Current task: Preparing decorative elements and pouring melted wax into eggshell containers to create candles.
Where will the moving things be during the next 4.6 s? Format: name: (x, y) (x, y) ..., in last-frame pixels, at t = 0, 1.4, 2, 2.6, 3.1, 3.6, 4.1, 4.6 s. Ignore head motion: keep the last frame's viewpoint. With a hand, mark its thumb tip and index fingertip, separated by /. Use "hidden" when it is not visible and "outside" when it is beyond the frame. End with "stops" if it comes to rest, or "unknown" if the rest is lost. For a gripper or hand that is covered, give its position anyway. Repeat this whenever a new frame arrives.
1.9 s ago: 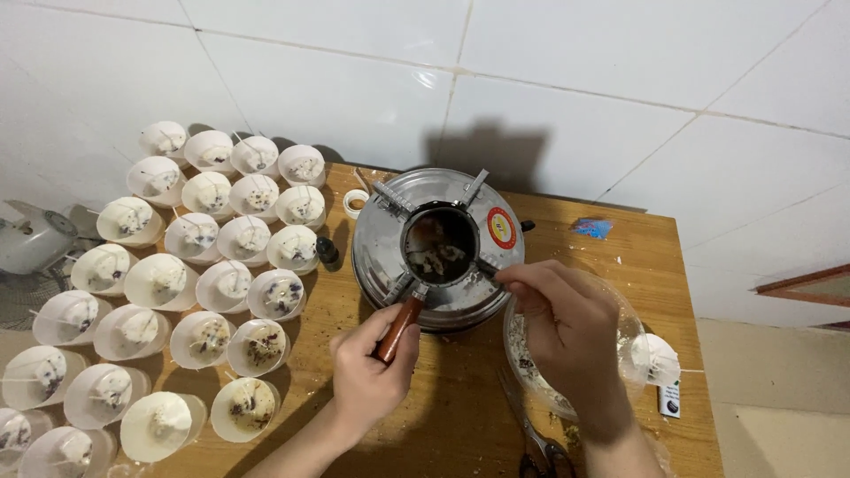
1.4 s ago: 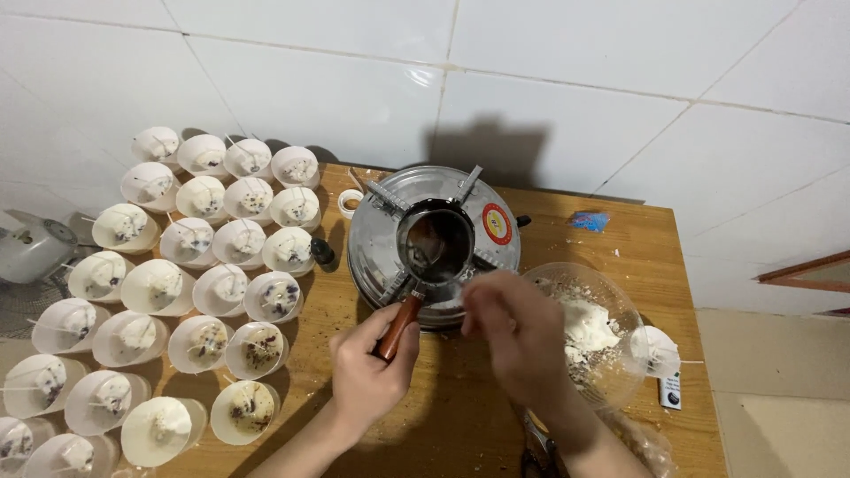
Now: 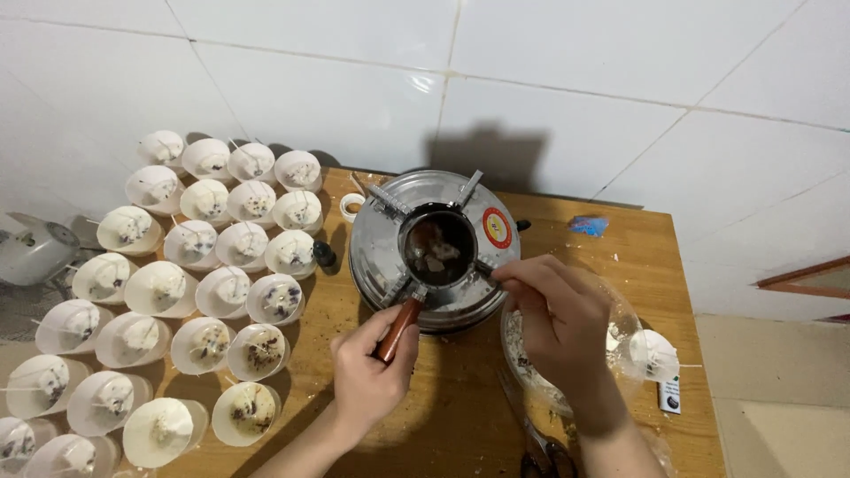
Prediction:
thin metal stirring spoon: (475, 266) (465, 258) (447, 269) (461, 254) (474, 262) (473, 251) (465, 276) (461, 267)
right hand: (515, 272)/(495, 278) (501, 278)/(484, 280) (485, 282)/(467, 293) (500, 269)/(482, 273) (516, 274)/(495, 282) (510, 275)/(491, 274) (504, 282)/(488, 293) (503, 277)/(484, 284)

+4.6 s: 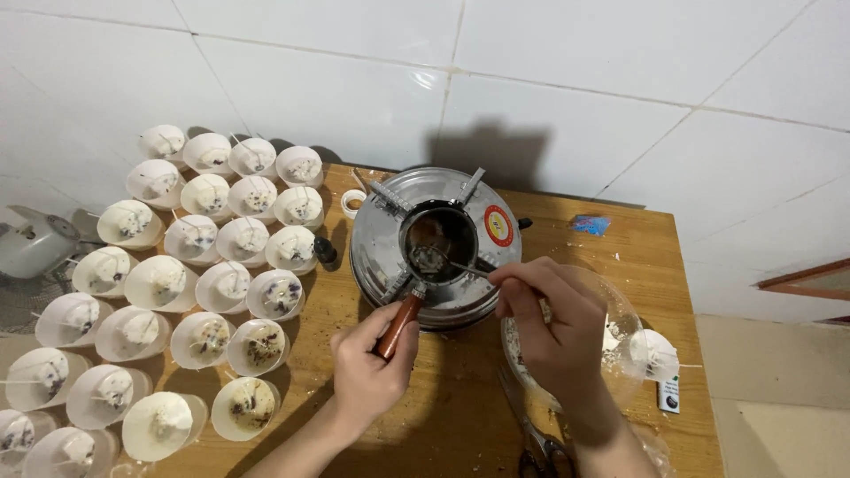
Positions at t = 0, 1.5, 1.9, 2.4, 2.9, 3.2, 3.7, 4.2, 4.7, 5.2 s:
thin metal stirring spoon: (465, 268) (469, 266) (471, 260) (470, 268) (465, 273) (471, 267) (472, 271) (477, 261) (469, 273) (474, 251)
right hand: (507, 279)/(488, 286) (510, 281)/(493, 286) (506, 274)/(489, 273) (509, 282)/(492, 289) (503, 286)/(485, 291) (512, 278)/(493, 282) (506, 282)/(490, 282) (520, 278)/(502, 278) (506, 281)/(489, 284) (522, 270)/(503, 270)

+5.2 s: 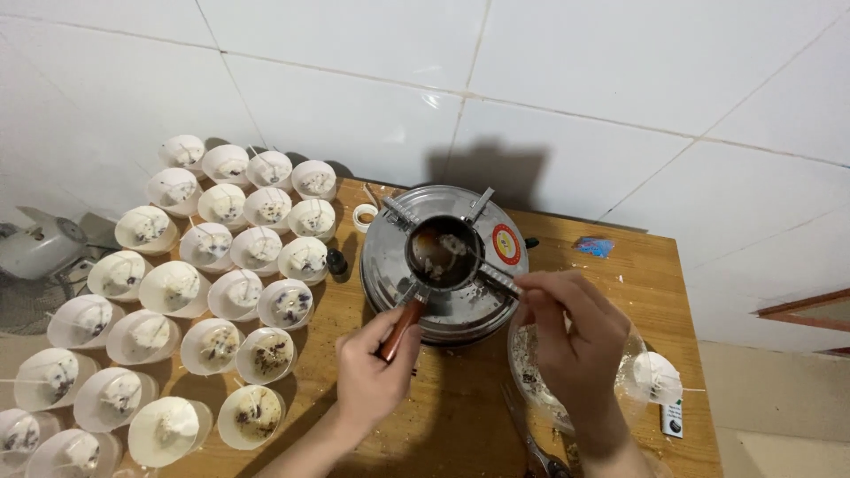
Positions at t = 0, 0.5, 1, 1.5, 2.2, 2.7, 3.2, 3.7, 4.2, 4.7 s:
small metal pot with wooden handle: (442, 254) (449, 215) (446, 218) (443, 227) (449, 236) stops
thin metal stirring spoon: (489, 267) (501, 234) (501, 237) (470, 248) (482, 247) (474, 240) (476, 244) (469, 256) (478, 243) (499, 243)
left hand: (413, 328)/(427, 317) (405, 266)/(412, 273) (401, 275)/(414, 279) (402, 295)/(417, 293) (412, 302)/(426, 301) stops
right hand: (534, 287)/(516, 287) (552, 263)/(533, 252) (553, 250)/(530, 243) (504, 253)/(489, 247) (512, 261)/(499, 254) (506, 254)/(494, 248) (511, 251)/(496, 247) (500, 259)/(487, 254) (506, 255)/(491, 254) (558, 265)/(539, 268)

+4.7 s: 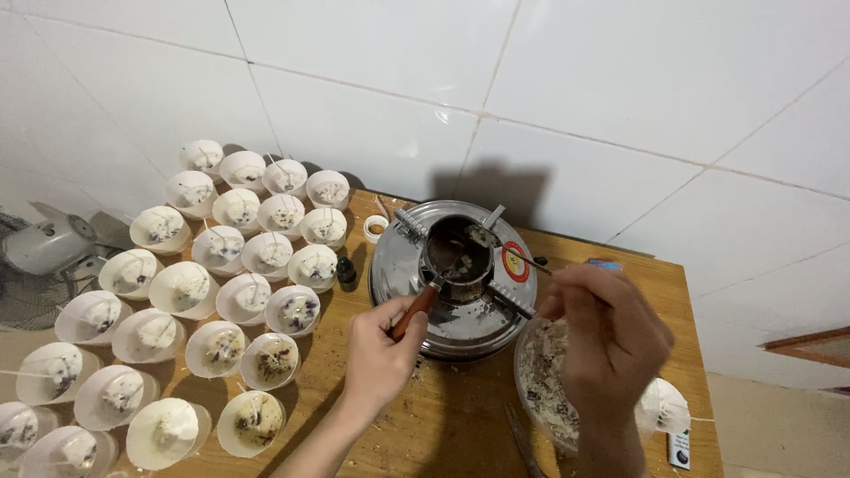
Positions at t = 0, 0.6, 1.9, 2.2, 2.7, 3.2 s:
thin metal stirring spoon: (515, 255) (499, 248) (493, 262) (489, 274) (473, 261) (493, 255)
right hand: (575, 279)/(554, 281) (540, 268)/(524, 268) (518, 271)/(502, 272) (516, 275)/(501, 276) (507, 274)/(492, 271) (521, 271)/(507, 269)

